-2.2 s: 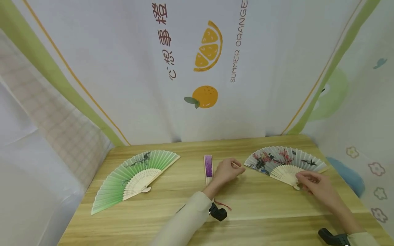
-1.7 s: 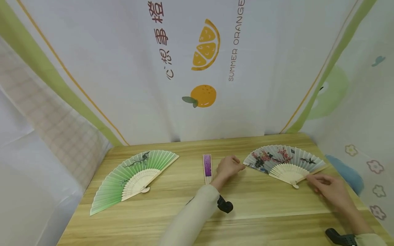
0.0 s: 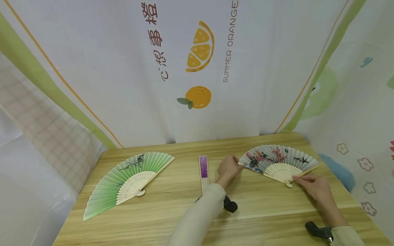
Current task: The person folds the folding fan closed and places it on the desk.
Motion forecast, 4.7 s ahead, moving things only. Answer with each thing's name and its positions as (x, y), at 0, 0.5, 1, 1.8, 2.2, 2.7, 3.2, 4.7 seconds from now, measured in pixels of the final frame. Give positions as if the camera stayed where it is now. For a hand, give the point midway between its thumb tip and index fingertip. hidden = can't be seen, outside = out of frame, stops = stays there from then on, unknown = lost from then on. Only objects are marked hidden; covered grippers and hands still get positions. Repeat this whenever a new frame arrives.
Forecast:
white folding fan with blossom and bird print: (279, 162) (280, 162) (283, 159) (280, 156) (270, 155) (251, 156) (236, 154) (206, 154)
left hand: (239, 165) (239, 164) (239, 164) (234, 160) (224, 158) (206, 160) (191, 160) (162, 161)
right hand: (294, 180) (293, 180) (294, 179) (291, 177) (280, 179) (262, 180) (247, 177) (217, 175)

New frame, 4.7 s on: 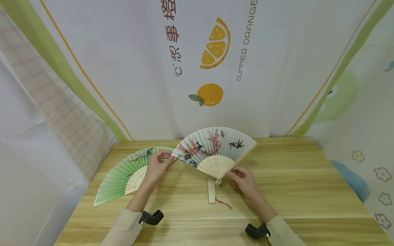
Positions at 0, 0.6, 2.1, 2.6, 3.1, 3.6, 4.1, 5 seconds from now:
white folding fan with blossom and bird print: (215, 152) (218, 152) (217, 155) (216, 157) (216, 158) (215, 160) stops
left hand: (171, 156) (174, 153) (187, 145) (189, 145) (192, 143) (195, 143) (198, 141) (202, 141)
right hand: (225, 174) (227, 174) (223, 175) (222, 176) (220, 177) (219, 179) (218, 180) (216, 181)

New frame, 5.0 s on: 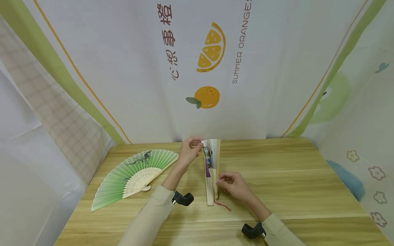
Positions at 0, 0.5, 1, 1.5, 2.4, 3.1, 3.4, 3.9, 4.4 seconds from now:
left hand: (199, 143) (203, 143) (207, 143) (206, 149) (210, 161) stops

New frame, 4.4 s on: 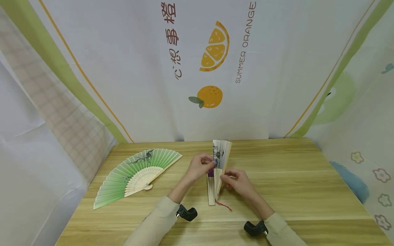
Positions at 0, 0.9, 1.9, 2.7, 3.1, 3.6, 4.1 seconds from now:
white folding fan with blossom and bird print: (220, 165) (220, 166) (220, 170) (219, 169) (221, 170) (227, 175) (234, 180)
left hand: (212, 163) (213, 164) (216, 169) (216, 168) (216, 168) (223, 172) (230, 177)
right hand: (219, 177) (217, 177) (218, 175) (219, 171) (222, 169) (228, 173) (235, 178)

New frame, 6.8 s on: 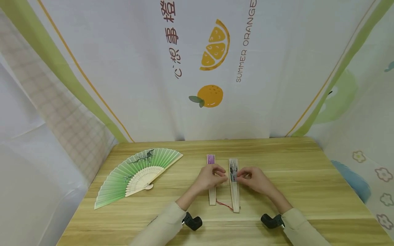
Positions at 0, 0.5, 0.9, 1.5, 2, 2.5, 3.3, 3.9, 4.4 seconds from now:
left hand: (223, 176) (197, 172) (177, 172) (154, 171) (133, 178) (122, 183) (108, 190) (99, 196) (97, 199)
right hand: (234, 179) (223, 177) (213, 171) (196, 166) (187, 169) (188, 172) (176, 171) (168, 173) (163, 174)

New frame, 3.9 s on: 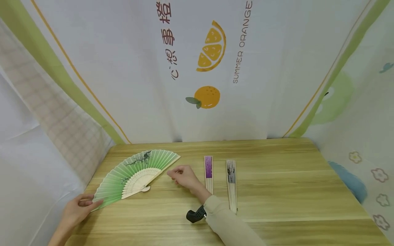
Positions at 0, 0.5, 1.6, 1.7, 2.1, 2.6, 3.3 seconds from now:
right hand: (165, 174) (160, 176) (157, 175) stops

